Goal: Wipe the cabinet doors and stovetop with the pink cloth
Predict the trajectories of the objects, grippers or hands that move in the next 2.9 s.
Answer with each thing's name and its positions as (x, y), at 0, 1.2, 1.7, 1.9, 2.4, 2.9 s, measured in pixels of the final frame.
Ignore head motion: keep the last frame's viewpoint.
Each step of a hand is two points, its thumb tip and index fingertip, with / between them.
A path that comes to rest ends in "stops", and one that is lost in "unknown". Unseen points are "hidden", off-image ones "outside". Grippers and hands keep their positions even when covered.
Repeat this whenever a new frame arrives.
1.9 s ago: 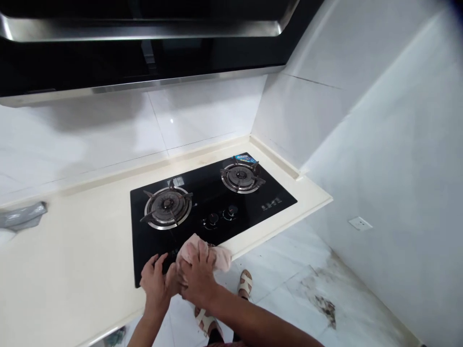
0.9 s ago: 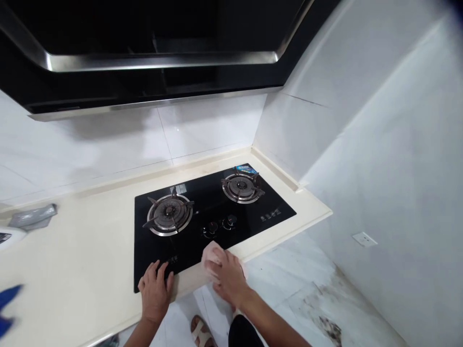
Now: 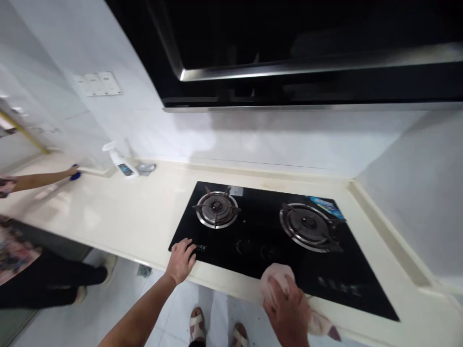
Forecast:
pink cloth: (284, 287) (59, 343) outside outside outside outside
left hand: (193, 254)/(196, 247) outside outside outside outside outside
right hand: (269, 298)/(269, 279) (58, 328)/(74, 317) outside unknown

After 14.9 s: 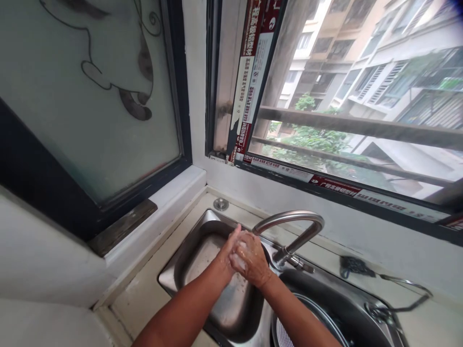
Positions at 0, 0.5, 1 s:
pink cloth: (239, 256) (238, 247) (240, 248)
right hand: (232, 258)/(232, 252) (230, 220)/(234, 230) (243, 228)/(241, 233)

